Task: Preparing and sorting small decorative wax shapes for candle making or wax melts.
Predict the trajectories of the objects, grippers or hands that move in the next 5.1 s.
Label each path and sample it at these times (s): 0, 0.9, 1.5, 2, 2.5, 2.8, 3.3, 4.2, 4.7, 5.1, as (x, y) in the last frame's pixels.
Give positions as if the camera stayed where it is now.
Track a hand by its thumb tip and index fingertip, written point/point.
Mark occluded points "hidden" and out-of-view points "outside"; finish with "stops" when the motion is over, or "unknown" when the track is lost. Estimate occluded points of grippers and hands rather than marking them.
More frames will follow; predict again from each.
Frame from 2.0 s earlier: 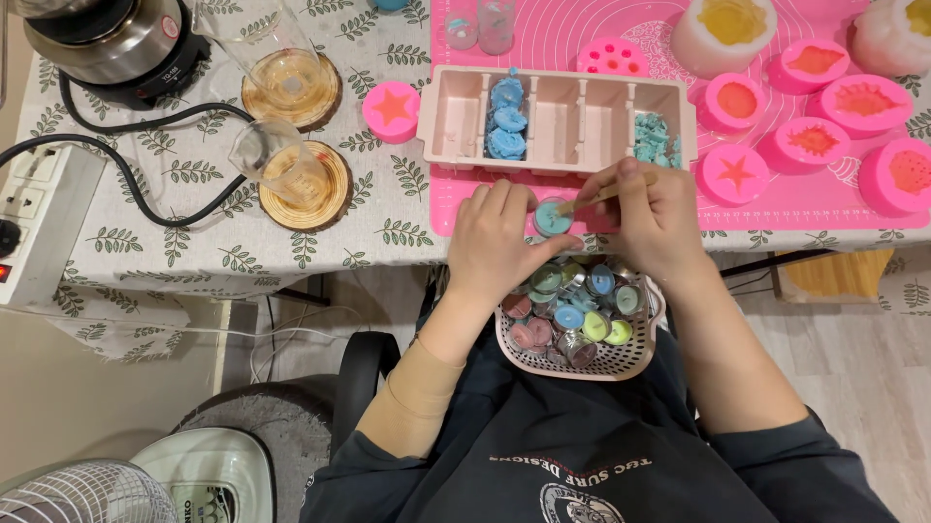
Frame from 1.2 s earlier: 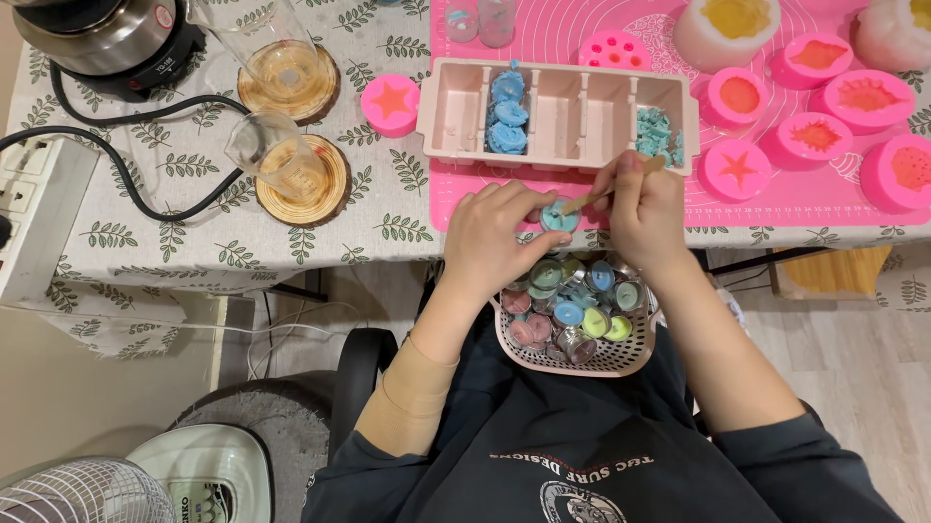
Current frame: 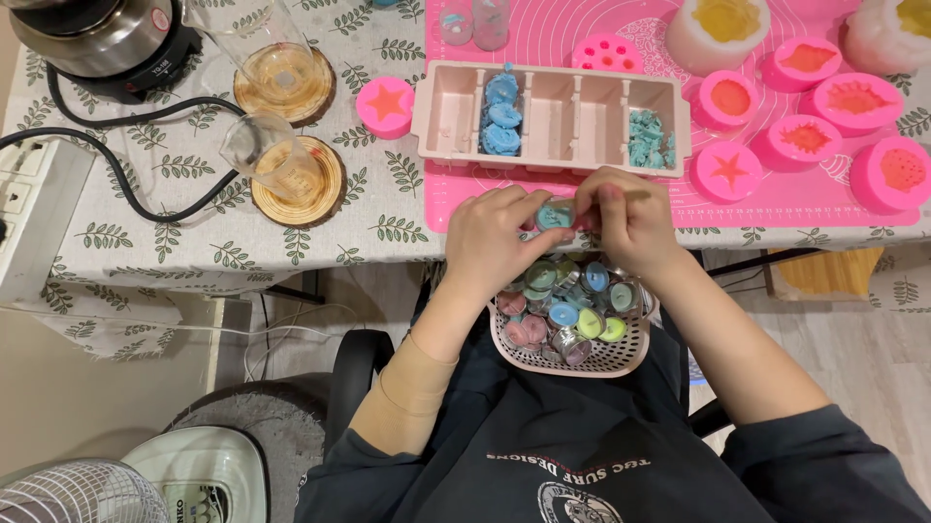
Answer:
small clear tealight cup for teal wax: (554, 218) (554, 214) (554, 216) (552, 217) (558, 220) (554, 221) (559, 219) (571, 230) (563, 229) (562, 228)
flat wooden craft stick: (614, 203) (608, 205) (607, 211) (609, 200) (596, 222) (586, 250) (608, 196) (592, 227) (592, 224) (581, 218)
left hand: (569, 237)/(546, 199) (567, 232)/(543, 195) (566, 233)/(546, 201) (567, 231)/(545, 201) (583, 254)/(523, 214) (566, 241)/(556, 198) (574, 242)/(555, 205) (581, 249)/(552, 217) (581, 245)/(556, 213) (573, 249)/(554, 209)
right hand: (602, 180)/(584, 207) (593, 185)/(582, 207) (603, 192)/(593, 211) (596, 175)/(581, 212) (589, 213)/(589, 217) (565, 244)/(566, 232) (594, 198)/(580, 180) (624, 260)/(609, 231) (614, 249)/(616, 228) (606, 241)/(600, 225)

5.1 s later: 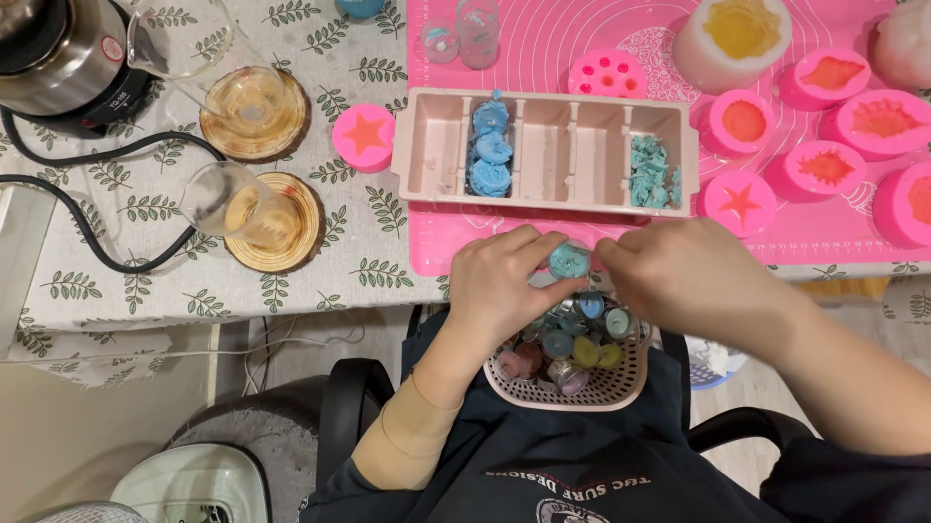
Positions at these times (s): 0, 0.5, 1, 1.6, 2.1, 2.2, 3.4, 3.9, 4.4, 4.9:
flat wooden craft stick: (589, 253) (600, 241) (597, 245) (596, 261) (589, 275) (589, 274) (592, 260) (594, 279) (594, 265) (593, 251)
left hand: (581, 284)/(560, 241) (578, 285)/(558, 242) (578, 288)/(559, 241) (575, 289)/(562, 234) (591, 287)/(558, 247) (587, 287)/(561, 247) (599, 301)/(536, 258) (583, 289)/(566, 244) (581, 290)/(567, 246) (597, 296)/(534, 250)
right hand: (617, 279)/(611, 261) (613, 248)/(591, 239) (609, 263)/(613, 247) (635, 307)/(610, 262) (637, 319)/(607, 266) (627, 315)/(605, 269) (634, 299)/(609, 265) (632, 305)/(608, 263) (603, 283)/(598, 259) (623, 277)/(613, 252)

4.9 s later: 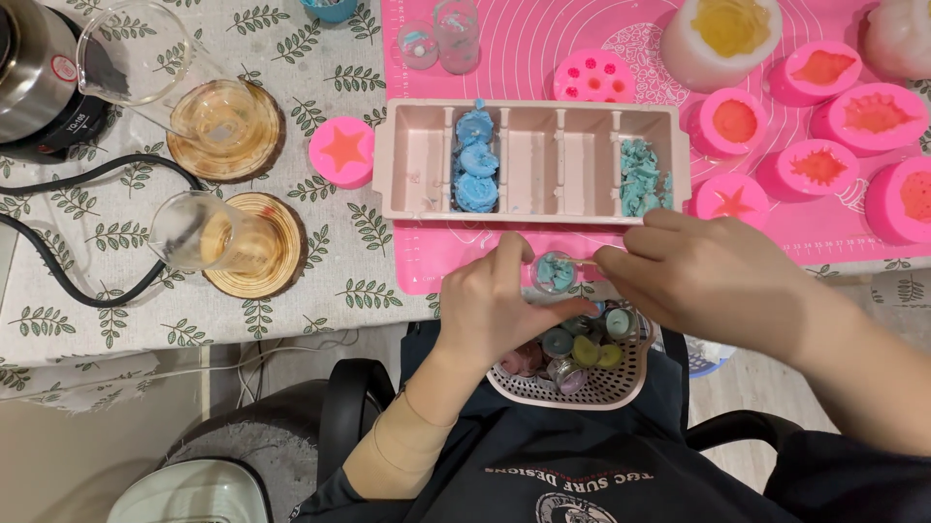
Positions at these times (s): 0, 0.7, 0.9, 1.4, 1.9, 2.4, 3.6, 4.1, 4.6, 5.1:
flat wooden craft stick: (586, 261) (567, 262) (562, 262) (578, 267) (581, 279) (564, 269) (592, 257) (585, 264) (572, 259) (561, 266)
left hand: (591, 306)/(524, 260) (568, 297)/(548, 255) (568, 297)/(547, 253) (585, 304)/(531, 263) (577, 296)/(546, 250) (568, 292)/(547, 257) (576, 296)/(549, 251) (590, 308)/(527, 262) (574, 290)/(551, 251) (572, 292)/(556, 250)
right hand: (618, 289)/(606, 263) (615, 308)/(583, 271) (610, 294)/(576, 262) (600, 287)/(614, 267) (618, 311)/(609, 288) (610, 305)/(595, 284) (615, 281)/(611, 257) (613, 299)/(607, 274) (620, 305)/(591, 273) (593, 299)/(586, 273)

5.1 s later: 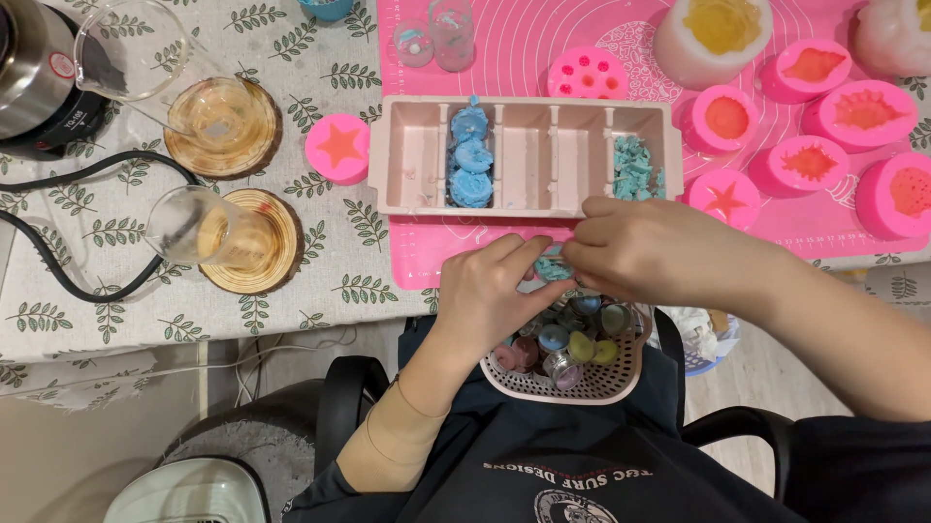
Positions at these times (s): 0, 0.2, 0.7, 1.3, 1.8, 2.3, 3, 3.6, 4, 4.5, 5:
small clear tealight cup for teal wax: (553, 264) (552, 266) (555, 268) (557, 265) (554, 262) (559, 266) (616, 201) (651, 154) (642, 155) (630, 156) (632, 156)
flat wooden craft stick: (556, 257) (552, 251) (560, 250) (561, 270) (569, 262) (578, 254) (665, 206) (695, 167) (676, 182) (693, 177) (691, 170)
left hand: (567, 284)/(551, 242) (566, 284)/(551, 240) (573, 282)/(547, 244) (570, 283)/(549, 243) (561, 285)/(546, 242) (583, 290)/(548, 244) (632, 228)/(605, 169) (604, 160)/(629, 140) (616, 149)/(631, 144) (607, 177)/(651, 132) (602, 176)/(645, 138)
right hand: (587, 290)/(580, 265) (565, 260)/(596, 254) (566, 249)/(596, 252) (578, 264)/(599, 264) (585, 298)/(588, 282) (586, 269)/(612, 256) (687, 212)/(684, 198) (709, 178)/(711, 162) (680, 190)/(678, 169) (694, 176)/(697, 160) (707, 184)/(707, 157)

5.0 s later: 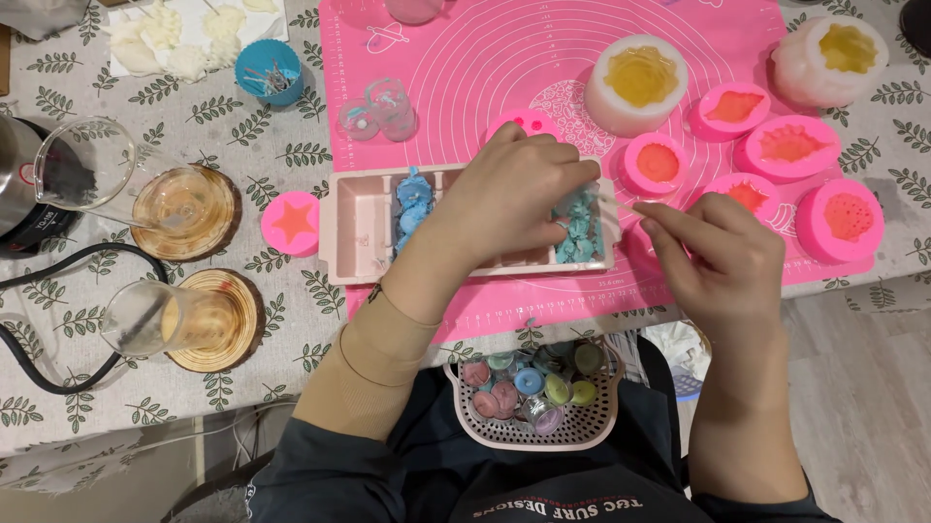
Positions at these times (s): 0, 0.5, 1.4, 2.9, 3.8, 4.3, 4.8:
flat wooden craft stick: (634, 211) (636, 213) (620, 220) (624, 248) (638, 254) (649, 253) (643, 244)
left hand: (554, 221)/(588, 183) (552, 225)/(582, 182) (554, 217)/(595, 174) (549, 206)/(585, 164) stops
right hand: (651, 222)/(646, 199) (657, 228)/(655, 211) (627, 229)/(627, 213) (645, 273)/(632, 243) (678, 283)/(658, 254) (671, 267)/(668, 245) (652, 244)/(654, 246)

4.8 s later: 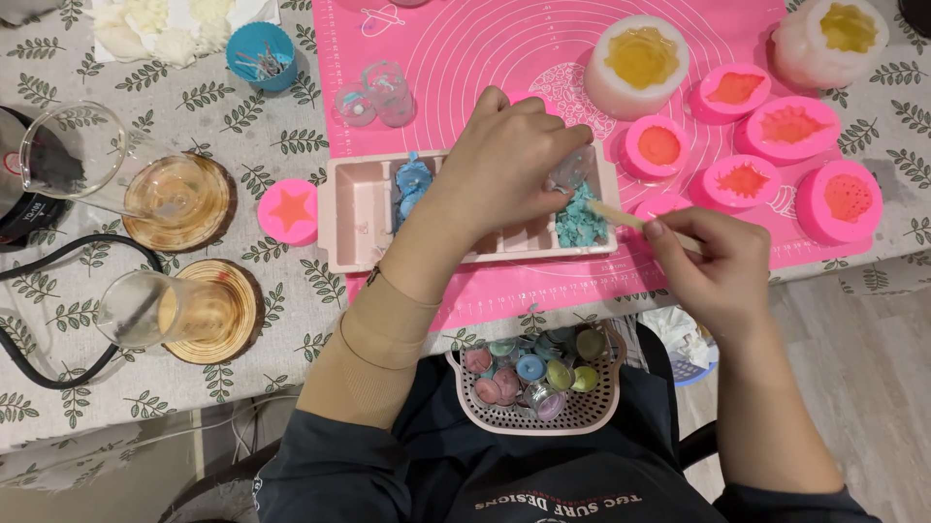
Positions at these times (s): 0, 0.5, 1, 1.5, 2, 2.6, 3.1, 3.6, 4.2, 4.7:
flat wooden craft stick: (643, 227) (629, 195) (615, 197) (622, 196) (620, 193) (616, 193) (621, 193) stops
right hand: (653, 226)/(654, 229) (634, 192)/(642, 168) (642, 230)/(663, 222) (539, 317)/(540, 304) (602, 226)/(600, 216) (621, 217)/(622, 199) (633, 241)/(637, 223) (625, 238)/(632, 222) (614, 253)/(623, 243) (609, 242)/(588, 220)

